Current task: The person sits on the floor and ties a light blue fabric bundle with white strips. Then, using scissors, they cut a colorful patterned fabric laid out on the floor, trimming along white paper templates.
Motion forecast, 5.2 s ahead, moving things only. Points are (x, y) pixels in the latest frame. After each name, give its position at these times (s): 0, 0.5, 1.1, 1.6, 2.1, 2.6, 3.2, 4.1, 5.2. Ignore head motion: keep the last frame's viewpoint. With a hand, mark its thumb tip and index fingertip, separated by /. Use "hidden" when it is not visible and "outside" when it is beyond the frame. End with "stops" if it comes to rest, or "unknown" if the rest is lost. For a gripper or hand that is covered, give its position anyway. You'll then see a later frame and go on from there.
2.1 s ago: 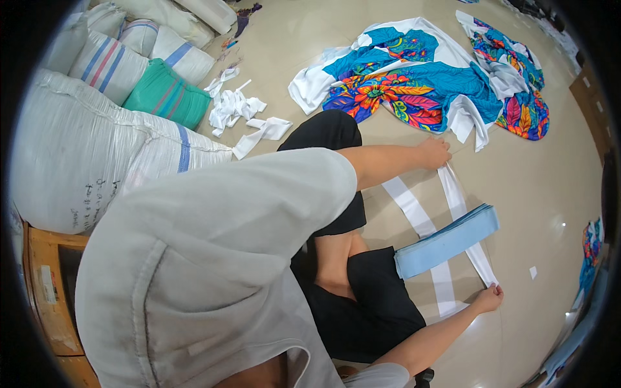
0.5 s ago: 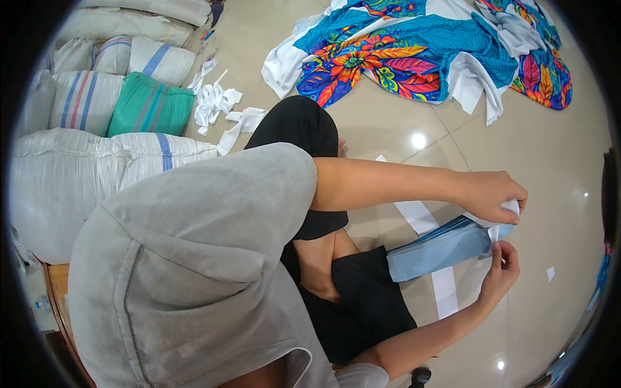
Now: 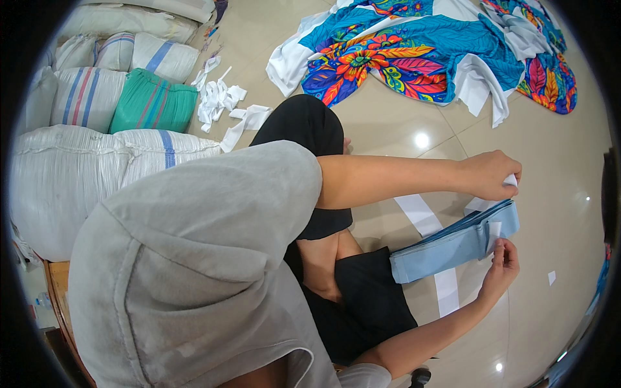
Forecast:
white fabric strip: (494, 233) (497, 264) (494, 263) (491, 256) (475, 199) (494, 223) (498, 220) (490, 224) (486, 232)
left hand: (513, 194)/(512, 184) (503, 233)/(507, 233) (496, 228)/(496, 231) (498, 224)/(496, 225) (497, 180)/(494, 177) (522, 228)/(518, 223) (516, 216)/(518, 209) (504, 222)/(509, 223) (520, 217)/(525, 216)
right hand: (502, 245)/(500, 244) (467, 265)/(472, 262) (411, 270)/(416, 268) (445, 280)/(445, 280) (512, 275)/(509, 279) (522, 227)/(522, 226) (517, 227)/(513, 220) (501, 235)/(505, 225) (463, 259)/(469, 248)

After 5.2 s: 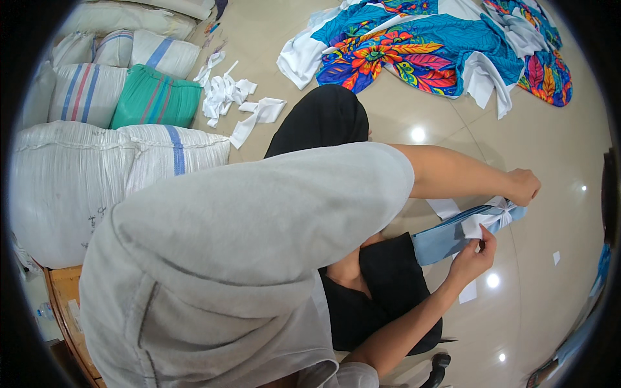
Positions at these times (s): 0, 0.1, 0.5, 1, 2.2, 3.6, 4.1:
white fabric strip: (496, 214) (499, 220) (497, 216) (495, 207) (501, 217) (506, 217) (508, 215)
left hand: (525, 200)/(529, 199) (527, 205)/(530, 204) (512, 215)/(521, 213) (512, 210)/(516, 205) (513, 203)/(513, 201) (525, 207)/(526, 204) (520, 212)/(528, 212)
right hand: (479, 240)/(484, 229) (487, 240)/(491, 233) (490, 226)/(499, 225) (483, 215)/(494, 211) (487, 230)/(488, 232) (514, 224)/(510, 220) (508, 214)/(502, 214)

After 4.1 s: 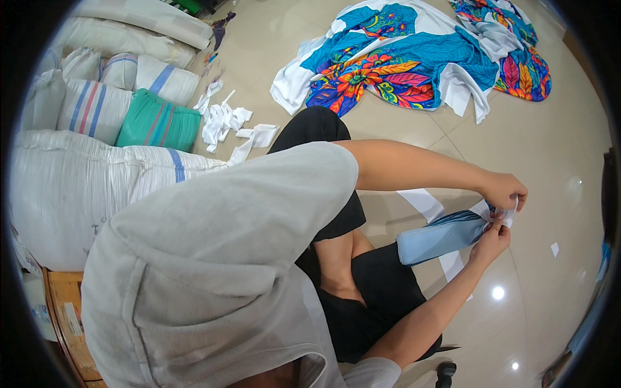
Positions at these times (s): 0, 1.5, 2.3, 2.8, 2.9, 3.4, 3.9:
left hand: (509, 208)/(518, 207) (506, 199)/(505, 202) (477, 208)/(479, 207) (491, 221)/(499, 216) (490, 224)/(497, 219) (498, 209)/(494, 202) (496, 200)/(491, 196)
right hand: (498, 214)/(493, 215) (501, 218)/(501, 211) (508, 221)/(503, 216) (502, 224)/(504, 217) (501, 224)/(506, 218) stops

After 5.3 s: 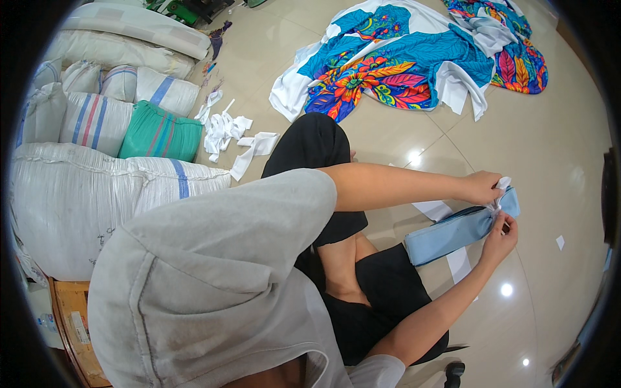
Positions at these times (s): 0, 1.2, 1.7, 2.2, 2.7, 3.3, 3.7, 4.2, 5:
white fabric strip: (496, 205) (501, 200) (506, 215) (497, 215) (499, 220) (510, 223) (506, 215) (504, 209) (503, 215)
left hand: (501, 193)/(495, 193) (507, 179)/(507, 173) (513, 209)/(521, 206) (486, 204)/(493, 207) (489, 211)/(495, 214) (498, 223)/(495, 216) (502, 213)/(503, 203) (501, 210)/(496, 212) (497, 217)/(501, 216)
right hand: (500, 213)/(502, 216) (514, 212)/(505, 211) (505, 210)/(496, 215) (506, 215)/(500, 213) (507, 218)/(503, 216) (517, 226)/(509, 219) (517, 226)/(513, 216) (503, 219)/(507, 215) (506, 224)/(509, 223)

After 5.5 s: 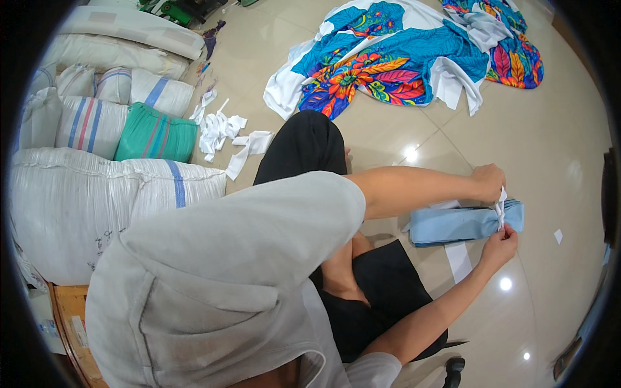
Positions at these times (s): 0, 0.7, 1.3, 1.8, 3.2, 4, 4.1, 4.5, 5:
light blue fabric bundle: (467, 223) (480, 223) (480, 223) (480, 223) (480, 223) (486, 234) (479, 230) (459, 249) (459, 249)
white fabric strip: (457, 254) (467, 250) (463, 245) (464, 205) (438, 227) (457, 233) (449, 226) (472, 272) (452, 228)
left hand: (496, 196)/(500, 194) (437, 186)/(437, 172) (453, 152)/(449, 143) (453, 150)/(452, 138) (403, 162)/(405, 161) (452, 298)/(458, 286) (447, 291)/(452, 279) (468, 258)/(471, 249) (423, 179)/(424, 174)
right hand: (506, 229)/(507, 227) (475, 275)/(479, 278) (480, 286)/(480, 287) (474, 299)/(481, 299) (483, 295)/(481, 301) (490, 302)/(486, 310) (487, 301)/(483, 309) (488, 305)/(483, 312) (485, 307)/(482, 313)

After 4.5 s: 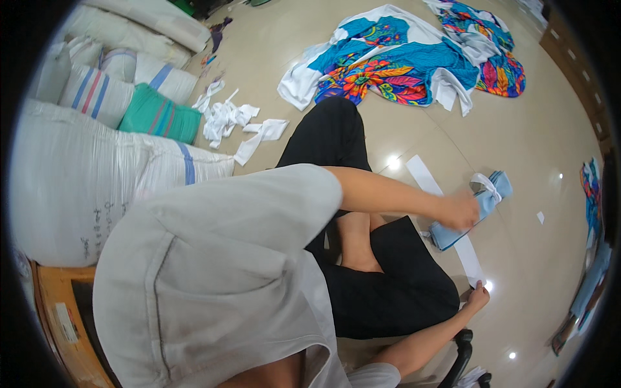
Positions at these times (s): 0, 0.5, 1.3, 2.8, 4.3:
light blue fabric bundle: (480, 208) (480, 208) (480, 208) (480, 208) (443, 206)
white fabric strip: (464, 247) (447, 206) (461, 206) (461, 219) (437, 224)
left hand: (463, 227)/(464, 220) (417, 165)/(416, 161) (478, 205)/(477, 197) (477, 225)/(471, 227) (472, 211)/(468, 214)
right hand: (482, 278)/(478, 285) (478, 282)/(476, 288) (467, 210)/(467, 206) (469, 226)/(471, 218) (420, 234)/(416, 243)

